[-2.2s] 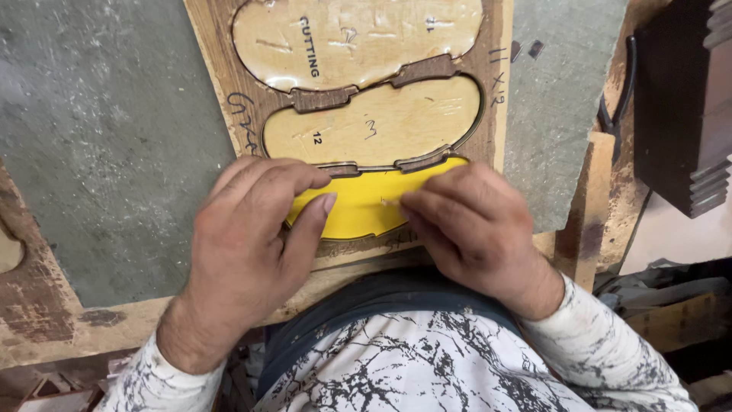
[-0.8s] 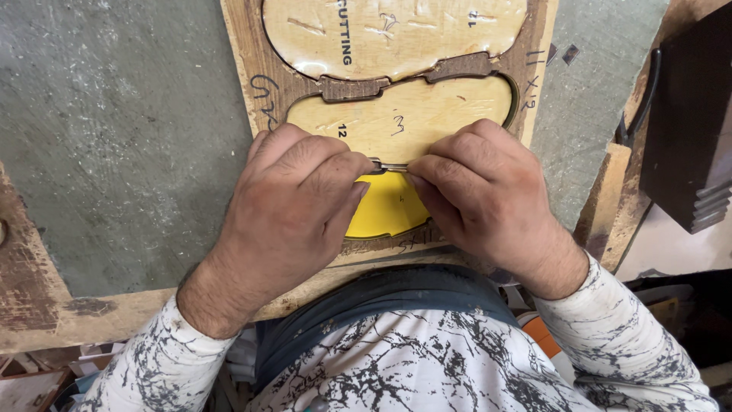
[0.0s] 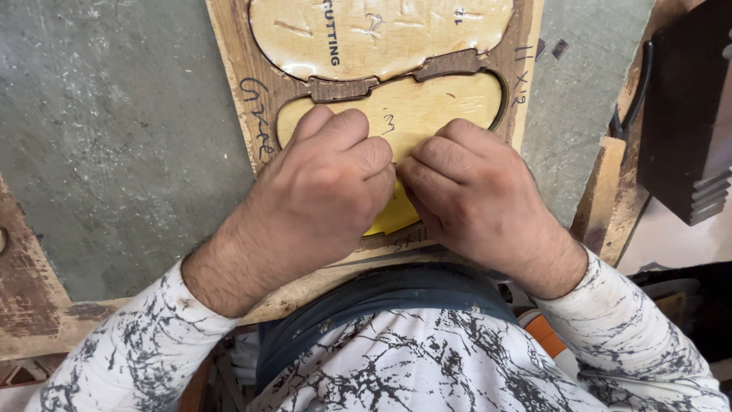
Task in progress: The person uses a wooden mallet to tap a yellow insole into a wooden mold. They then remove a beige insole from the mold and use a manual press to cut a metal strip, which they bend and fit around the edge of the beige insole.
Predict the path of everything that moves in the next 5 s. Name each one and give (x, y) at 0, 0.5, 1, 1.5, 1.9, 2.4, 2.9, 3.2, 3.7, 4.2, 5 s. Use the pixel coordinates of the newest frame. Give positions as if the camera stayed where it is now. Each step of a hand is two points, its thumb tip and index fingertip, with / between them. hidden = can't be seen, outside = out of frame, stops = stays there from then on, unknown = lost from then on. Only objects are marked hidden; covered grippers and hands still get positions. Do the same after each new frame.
wooden block mallet: (599, 200) (599, 200) (599, 200) (610, 216) (563, 236) (477, 216) (485, 226) (476, 220) (502, 231) (518, 227) (670, 235)
wooden mold board with insole shapes: (377, 101) (377, 101) (392, 111) (447, 123) (430, 134) (422, 142) stops
left hand: (383, 179)/(379, 183) (374, 187)/(375, 195) (384, 195)/(377, 193) (400, 207)/(406, 173) (390, 202)/(391, 175) (384, 205)/(381, 181) (389, 206)/(383, 181) (389, 208)/(385, 181) (389, 207)/(384, 184) (385, 210)/(382, 182) (383, 206)/(378, 183)
right hand: (422, 197)/(403, 172) (414, 185)/(414, 182) (558, 203)/(595, 178) (574, 259)/(602, 273) (549, 305)/(599, 274) (499, 295)/(546, 250) (500, 298)/(554, 262) (501, 299)/(544, 254) (512, 306)/(572, 270) (511, 292)/(577, 260) (563, 323)/(621, 298)

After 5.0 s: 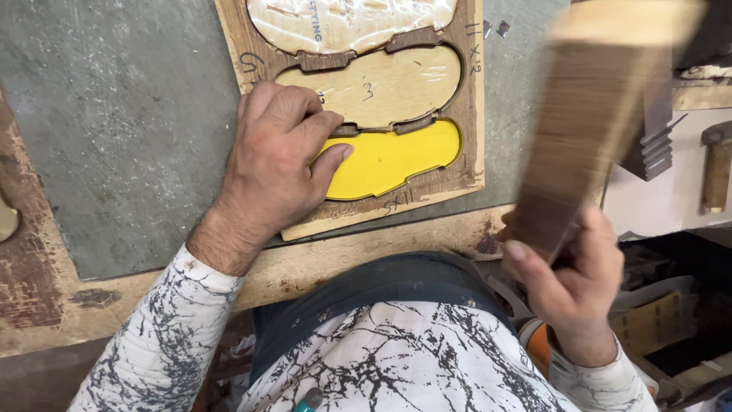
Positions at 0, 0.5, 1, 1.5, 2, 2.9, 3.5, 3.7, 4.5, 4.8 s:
wooden block mallet: (578, 137) (595, 211) (599, 178) (641, 194) (561, 202) stops
wooden mold board with insole shapes: (359, 71) (359, 71) (359, 71) (359, 71) (368, 63) (342, 71) stops
left hand: (344, 150)/(336, 123) (345, 153)/(336, 130) (344, 156)/(335, 132) (342, 149)/(336, 123) (356, 142)/(357, 113) (486, 86)/(490, 59) (225, 111)/(198, 84) (232, 133)/(199, 107) (326, 179)/(318, 160) (314, 176)/(306, 155)
right hand: (517, 244)/(556, 202) (523, 215)/(605, 160) (407, 161)/(456, 101) (505, 180)/(573, 143) (537, 224)/(568, 218) (567, 221)/(587, 207) (672, 143)/(679, 138) (689, 147)/(700, 142) (490, 56)/(500, 44) (472, 51)/(479, 39)

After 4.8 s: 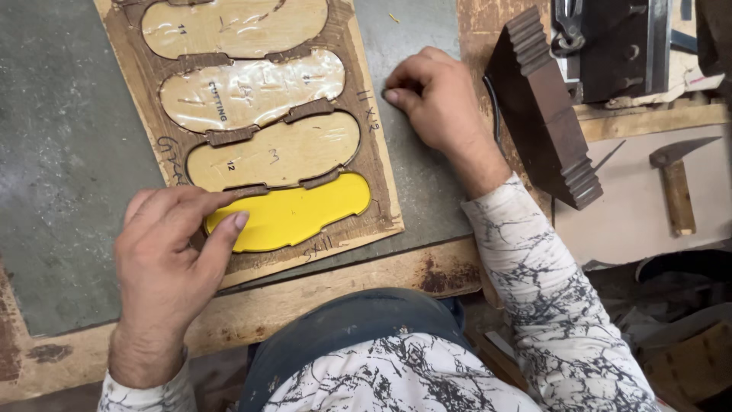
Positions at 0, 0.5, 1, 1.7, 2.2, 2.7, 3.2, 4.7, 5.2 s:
wooden block mallet: (489, 286) (489, 286) (489, 286) (497, 210) (504, 209) (436, 228) (389, 231) (418, 224) (428, 219)
small flat metal shim: hidden (390, 92) (288, 210) (281, 177) (289, 178) (294, 177) (291, 177) (264, 161) (257, 165)
left hand: (237, 216)/(225, 198) (214, 198)/(198, 181) (291, 217)/(283, 183) (282, 185)/(279, 164) (285, 184)/(286, 162) (287, 183)/(285, 167) (290, 187)/(281, 165) (254, 164)/(233, 138) (251, 169)/(234, 143)
right hand: (388, 92)/(392, 82) (399, 87)/(404, 84) (297, 208)/(301, 203) (492, 257)/(523, 239) (497, 263)/(510, 257) (450, 292)/(467, 251) (430, 294)/(437, 235) (435, 286)/(457, 233) (440, 278)/(462, 229)

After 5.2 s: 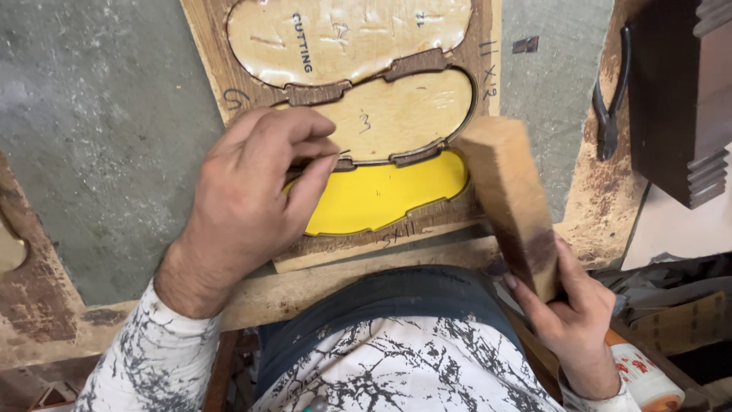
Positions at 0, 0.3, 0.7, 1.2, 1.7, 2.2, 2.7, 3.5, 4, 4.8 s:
wooden block mallet: (515, 212) (576, 184) (613, 174) (590, 165) (584, 168) (579, 162) (579, 167) (477, 219) (467, 225) (464, 224)
small flat metal shim: (343, 151) (322, 146) (322, 147) (322, 145) (321, 146) (379, 160) (386, 157) (397, 153) (393, 154) (385, 155)
left hand: (331, 152)/(319, 121) (308, 153)/(287, 129) (309, 152)/(290, 133) (309, 147)/(287, 127) (309, 150)/(287, 130) (347, 171)/(361, 145) (356, 176)/(373, 147) (362, 169)/(381, 140) (369, 160)/(384, 127) (369, 156)/(378, 131)
right hand: (513, 276)/(557, 233) (540, 260)/(573, 216) (565, 245)/(586, 215) (554, 240)/(585, 207) (551, 239)/(586, 209) (545, 234)/(584, 204) (546, 245)/(584, 209) (505, 279)/(534, 227) (504, 281)/(529, 233) (505, 277)/(524, 230)

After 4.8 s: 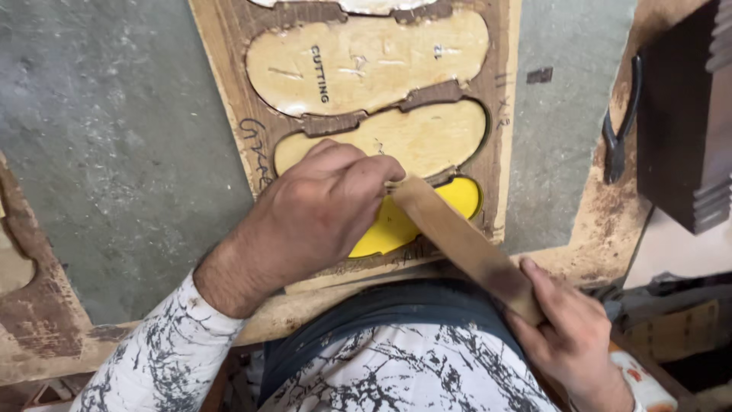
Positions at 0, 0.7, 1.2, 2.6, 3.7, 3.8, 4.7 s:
wooden block mallet: (469, 250) (541, 208) (583, 195) (594, 184) stops
wooden mold board with insole shapes: (372, 114) (372, 114) (372, 114) (353, 139) (369, 127) (365, 126) (367, 118)
small flat metal shim: (391, 184) hidden hidden hidden (549, 116) stops
left hand: (376, 191)/(386, 169) (365, 193)/(372, 188) (328, 177)/(298, 163) (387, 265)/(386, 251) (347, 293)/(337, 256) (357, 314)/(352, 270) (345, 302)/(359, 276)
right hand: (509, 302)/(529, 257) (531, 281)/(569, 238) (548, 261)/(583, 231) (438, 289)/(457, 254) (523, 196)/(543, 172) (516, 214)/(537, 192) (486, 265)/(511, 239)

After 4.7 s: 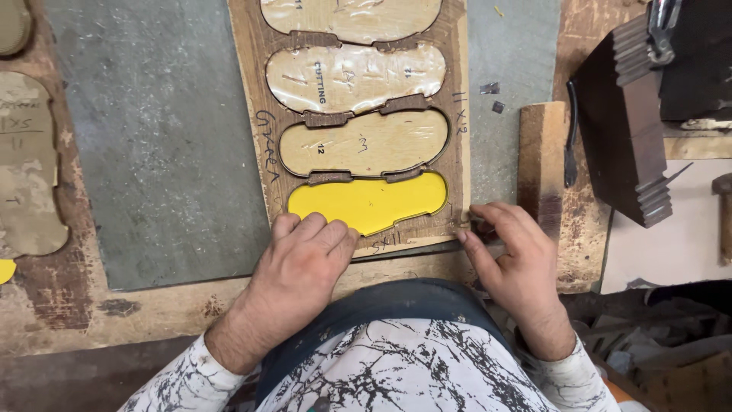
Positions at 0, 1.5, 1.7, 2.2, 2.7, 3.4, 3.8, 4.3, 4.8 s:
wooden mold board with insole shapes: (358, 112) (335, 113) (337, 113) (330, 113) (337, 119) (332, 113) stops
beige insole marked CUTTING: (355, 77) (355, 77) (355, 77) (355, 77) (355, 77) (331, 87) stops
left hand: (341, 260)/(353, 238) (311, 151)/(312, 124) (312, 149)/(311, 126) (226, 90)/(187, 55) (249, 96)/(212, 42) (240, 85)/(208, 43) (241, 88)/(215, 84) stops
right hand: (461, 232)/(478, 206) (440, 189)/(453, 162) (432, 176)/(443, 143) (432, 101)/(450, 70) (422, 89)/(462, 40) (435, 90)/(437, 69) (438, 88)/(436, 62) (450, 102)/(431, 64) (447, 90)/(442, 66)

